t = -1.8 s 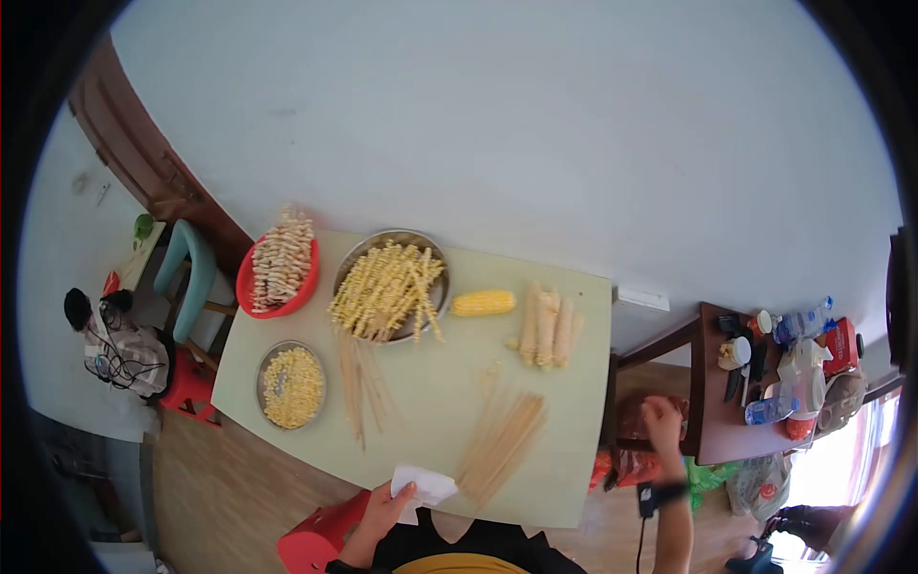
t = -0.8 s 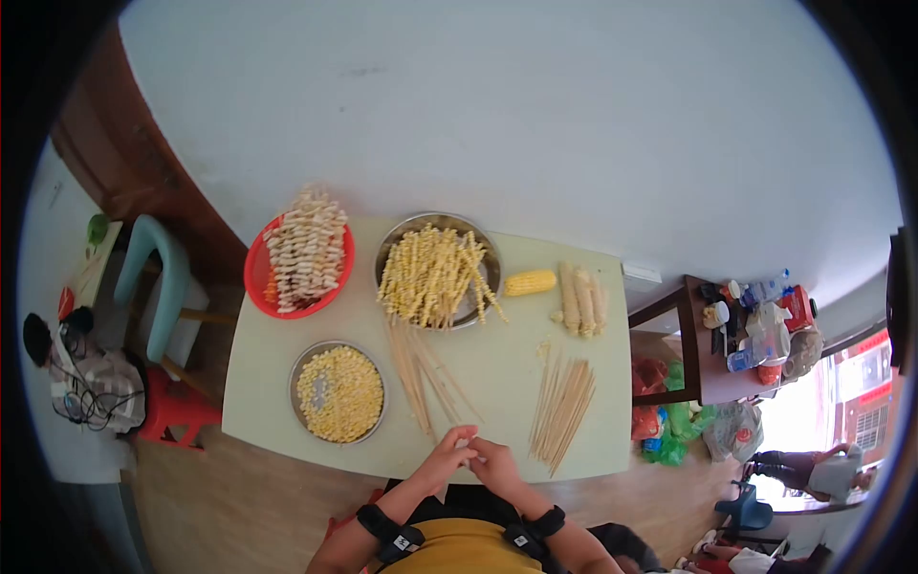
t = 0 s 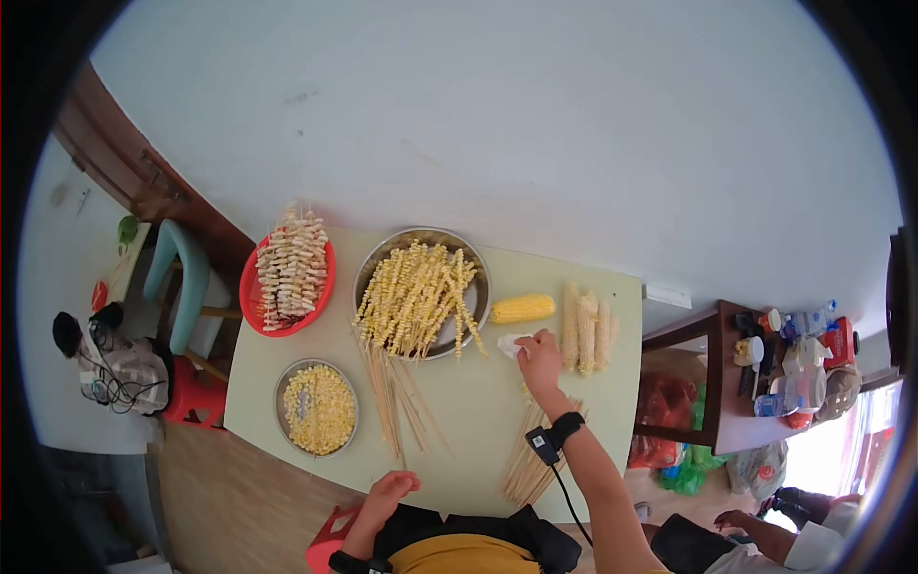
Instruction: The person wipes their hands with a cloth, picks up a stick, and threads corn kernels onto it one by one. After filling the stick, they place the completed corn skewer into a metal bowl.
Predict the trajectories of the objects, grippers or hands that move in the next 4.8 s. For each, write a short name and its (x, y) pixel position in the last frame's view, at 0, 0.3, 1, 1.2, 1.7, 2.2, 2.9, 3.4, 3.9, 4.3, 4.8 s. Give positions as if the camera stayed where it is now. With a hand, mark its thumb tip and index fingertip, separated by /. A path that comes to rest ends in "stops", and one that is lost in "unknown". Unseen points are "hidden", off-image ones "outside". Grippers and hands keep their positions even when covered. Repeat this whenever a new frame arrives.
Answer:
white tissue: (514, 344) (484, 344) (492, 344) stops
wooden skewer: hidden hidden hidden hidden (376, 414) (308, 416) (330, 449) (310, 439) (299, 437) stops
left hand: (409, 482)/(414, 478) (390, 488)/(397, 485) (315, 466)/(325, 468) (311, 468)/(321, 469) (301, 435)/(301, 433) (308, 444)/(311, 441) (312, 417)/(310, 411) (295, 418)/(296, 416) (287, 419)/(287, 417) (291, 418)/(290, 416) (294, 413)/(293, 410)
right hand: (524, 351)/(521, 339) (496, 347)/(492, 330) (440, 442)/(443, 440) (405, 454)/(411, 451) (381, 447)/(391, 445) (301, 411)/(306, 414) (329, 447)/(332, 452) (308, 444)/(311, 434) (296, 443)/(297, 429) stops

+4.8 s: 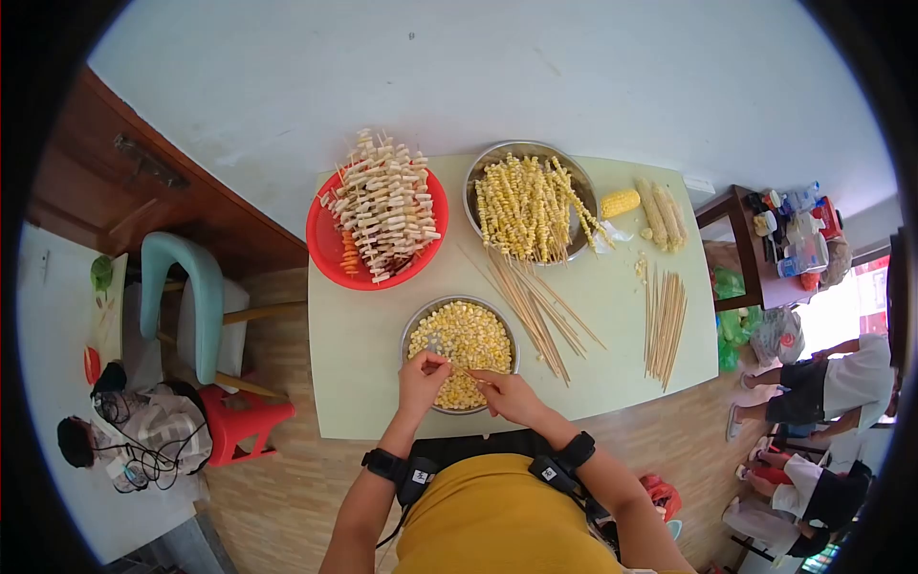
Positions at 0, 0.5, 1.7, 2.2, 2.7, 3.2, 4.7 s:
wooden skewer: (483, 380) (482, 381) (479, 390) (480, 391) (504, 392) (504, 395) (496, 398)
left hand: (448, 366)/(444, 364) (447, 367)/(444, 366) (447, 376)/(448, 379) (458, 385)/(461, 387) (437, 387)/(438, 380) (442, 388)/(440, 384) (450, 381)/(451, 375)
right hand: (481, 387)/(472, 374) (481, 388)/(470, 377) (478, 396)/(479, 400) (484, 396)/(481, 387) (504, 396)/(500, 391) (498, 397)/(498, 396) (490, 399)/(484, 394)

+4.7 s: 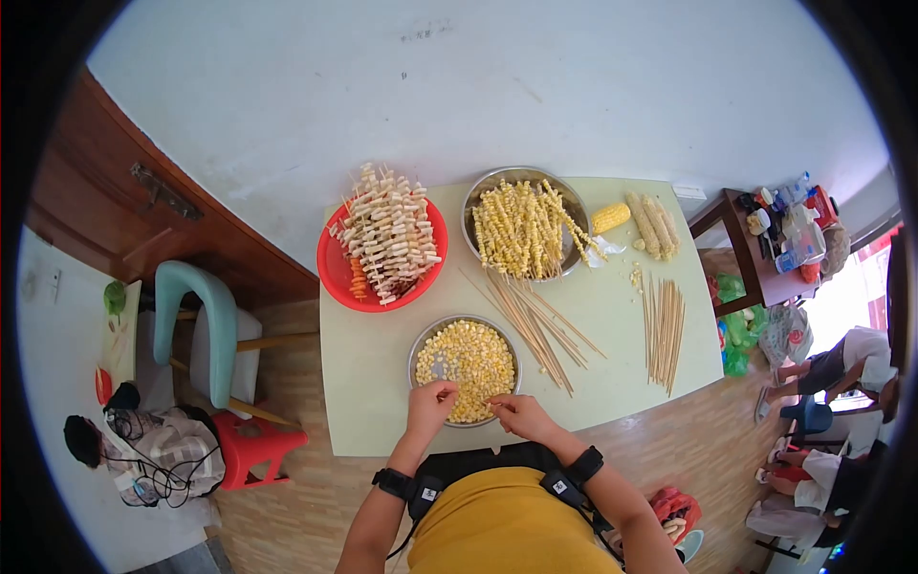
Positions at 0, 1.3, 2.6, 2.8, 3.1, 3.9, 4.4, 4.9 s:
right hand: (493, 408)/(488, 405) (502, 407)/(491, 399) (497, 408)/(486, 403) (497, 408)/(485, 403) (497, 408)/(484, 403) (494, 401)/(483, 394) (504, 398)/(492, 390) (500, 382)/(485, 389)

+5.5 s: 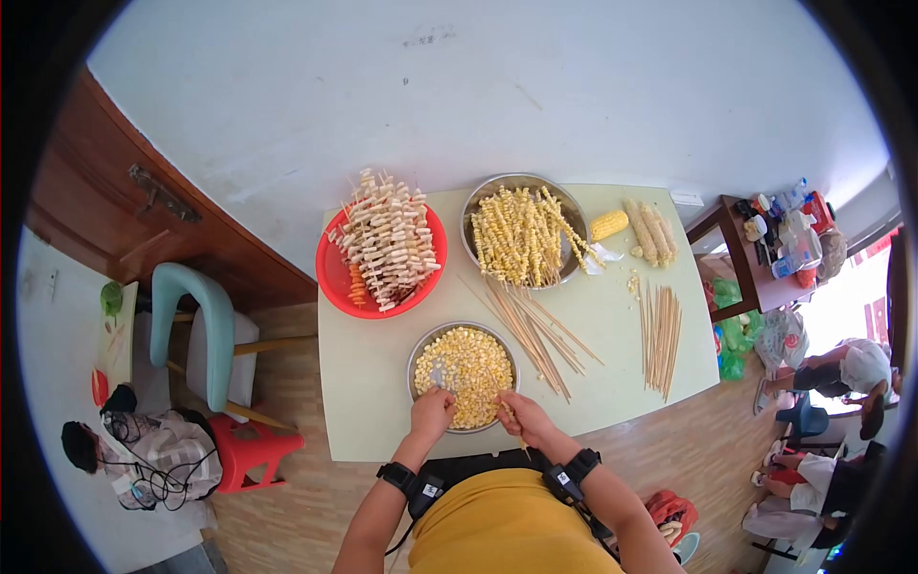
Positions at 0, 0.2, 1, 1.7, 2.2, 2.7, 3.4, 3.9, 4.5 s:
wooden skewer: (515, 425) (516, 424) (503, 417) (491, 411) (487, 411) (479, 412) (481, 412) (487, 402) (513, 410)

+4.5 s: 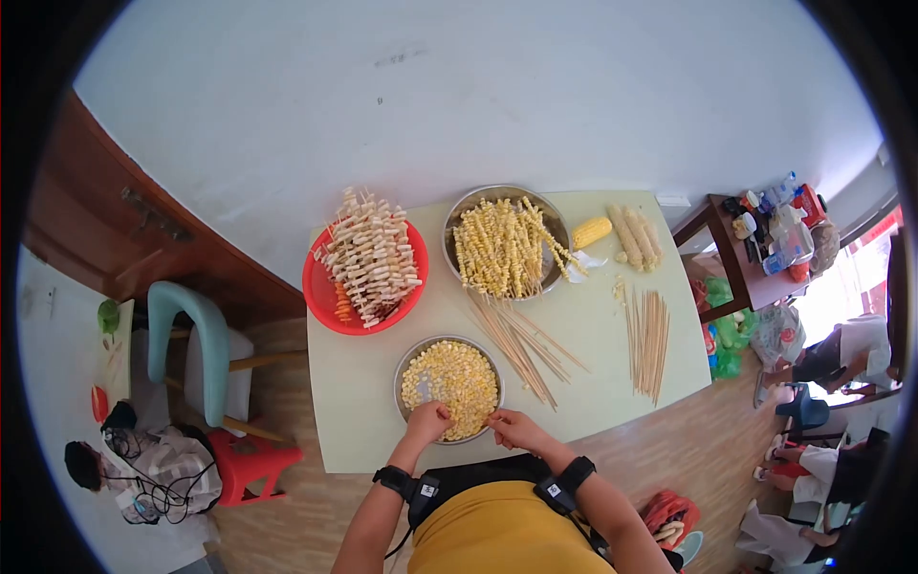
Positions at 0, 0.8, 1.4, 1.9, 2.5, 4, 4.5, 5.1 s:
wooden skewer: (498, 420) (487, 428) (484, 447) (466, 437) stops
left hand: (452, 425)/(445, 420) (435, 410)/(427, 392) (439, 413)/(436, 405) (424, 401)/(434, 391) (426, 402)/(432, 390) (432, 404)/(439, 398) stops
right hand: (489, 423)/(489, 425) (469, 409)/(461, 406) (468, 418)/(461, 416) (449, 419)/(444, 417) (455, 427)/(446, 425) stops

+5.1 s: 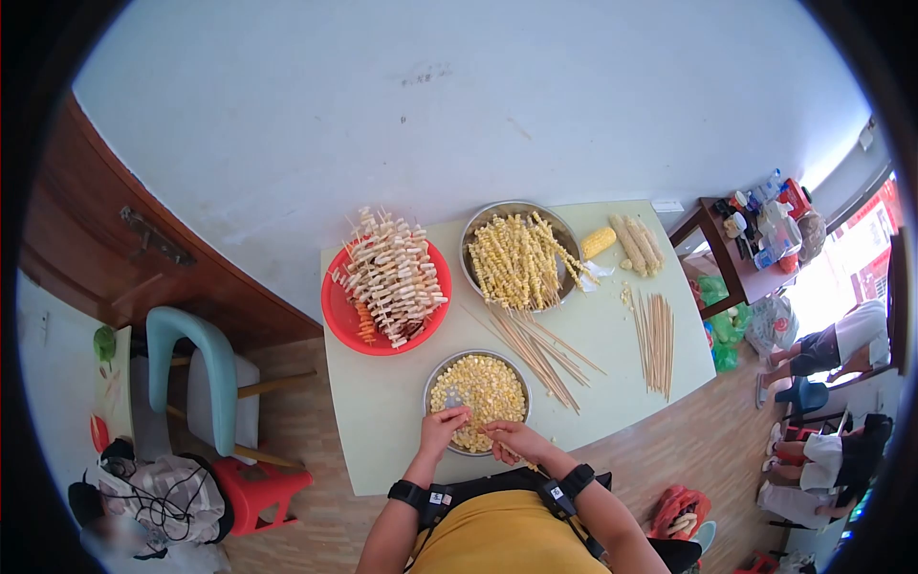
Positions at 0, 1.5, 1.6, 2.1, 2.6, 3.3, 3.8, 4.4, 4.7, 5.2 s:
left hand: (464, 417)/(467, 410) (478, 428)/(478, 412) (467, 419)/(465, 406) (476, 410)/(481, 410) (486, 423)/(488, 424) (454, 416)/(460, 406) stops
right hand: (492, 434)/(481, 433) (491, 435)/(484, 441) (494, 431)/(489, 437) (511, 433)/(506, 438) (511, 438)/(506, 441) stops

